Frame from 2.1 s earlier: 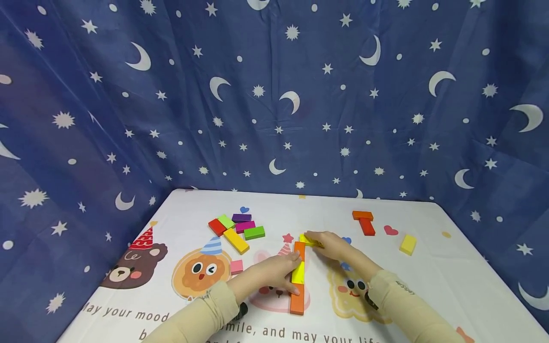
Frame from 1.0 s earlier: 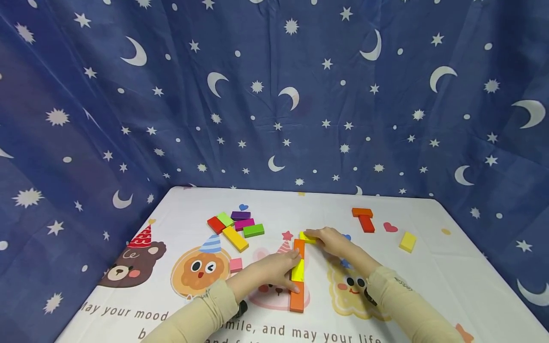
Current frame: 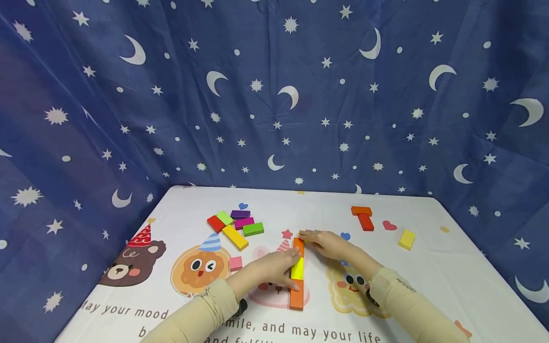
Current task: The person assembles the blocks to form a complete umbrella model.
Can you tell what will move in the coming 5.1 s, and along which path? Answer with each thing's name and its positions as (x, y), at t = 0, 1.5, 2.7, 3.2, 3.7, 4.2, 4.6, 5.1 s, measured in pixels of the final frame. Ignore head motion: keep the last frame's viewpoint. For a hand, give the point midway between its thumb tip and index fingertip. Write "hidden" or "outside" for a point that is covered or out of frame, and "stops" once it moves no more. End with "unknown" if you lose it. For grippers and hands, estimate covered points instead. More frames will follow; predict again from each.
long golden yellow block: (235, 238) (235, 238) (235, 238) (237, 241) (239, 240) (241, 240) (250, 235) (265, 238)
left hand: (300, 272) (297, 272) (238, 245) (233, 241) (233, 237) (236, 238) (245, 237) (259, 241)

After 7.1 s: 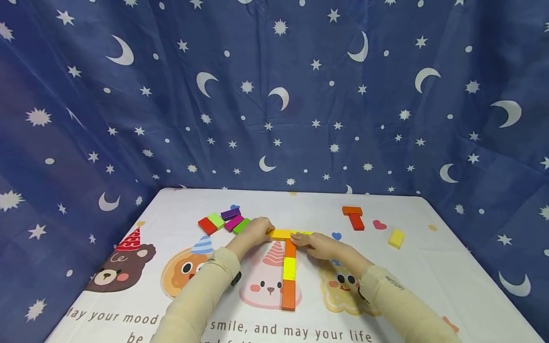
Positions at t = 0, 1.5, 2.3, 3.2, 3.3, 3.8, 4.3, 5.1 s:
left hand: (273, 235) (272, 238) (288, 246) (291, 249) (291, 249) (291, 250) (290, 251) (294, 248)
right hand: (297, 245) (297, 245) (298, 243) (298, 243) (298, 243) (305, 237) (321, 230) (363, 224)

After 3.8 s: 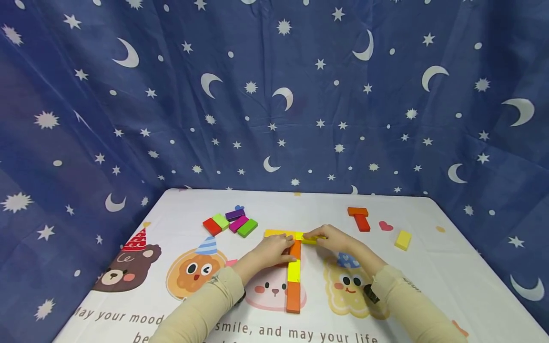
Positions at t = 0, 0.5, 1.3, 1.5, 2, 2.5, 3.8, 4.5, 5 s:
short pale yellow block: (403, 240) (403, 240) (403, 240) (403, 240) (402, 239) hidden (397, 237) (381, 233) (364, 231)
right hand: (309, 239) (326, 231) (369, 225) (382, 229) (402, 236) unknown

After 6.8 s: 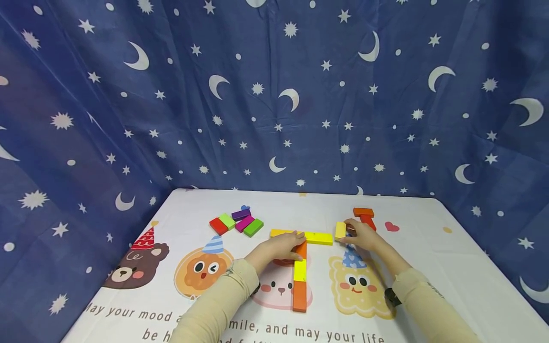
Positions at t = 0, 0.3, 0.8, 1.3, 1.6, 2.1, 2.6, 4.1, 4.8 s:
right hand: (340, 233) (339, 234) (337, 235) (337, 236) (337, 237) (337, 236) (337, 233) (367, 215) (369, 223)

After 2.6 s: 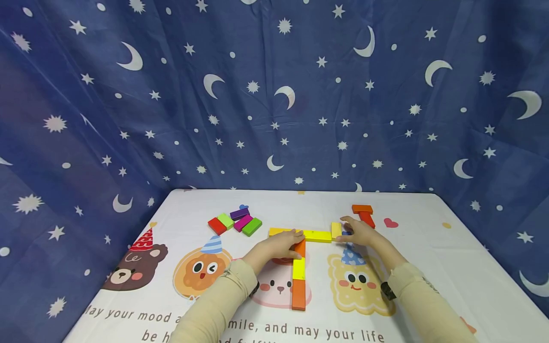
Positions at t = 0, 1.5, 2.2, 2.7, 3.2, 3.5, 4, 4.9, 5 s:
red-orange block: (367, 219) (367, 219) (366, 218) (365, 217) (363, 218) (364, 218) (361, 219) (340, 213) (338, 212)
right hand: (336, 230) (365, 213) (367, 220) (365, 223) (365, 224) (366, 224) (364, 220) (342, 213) (340, 212)

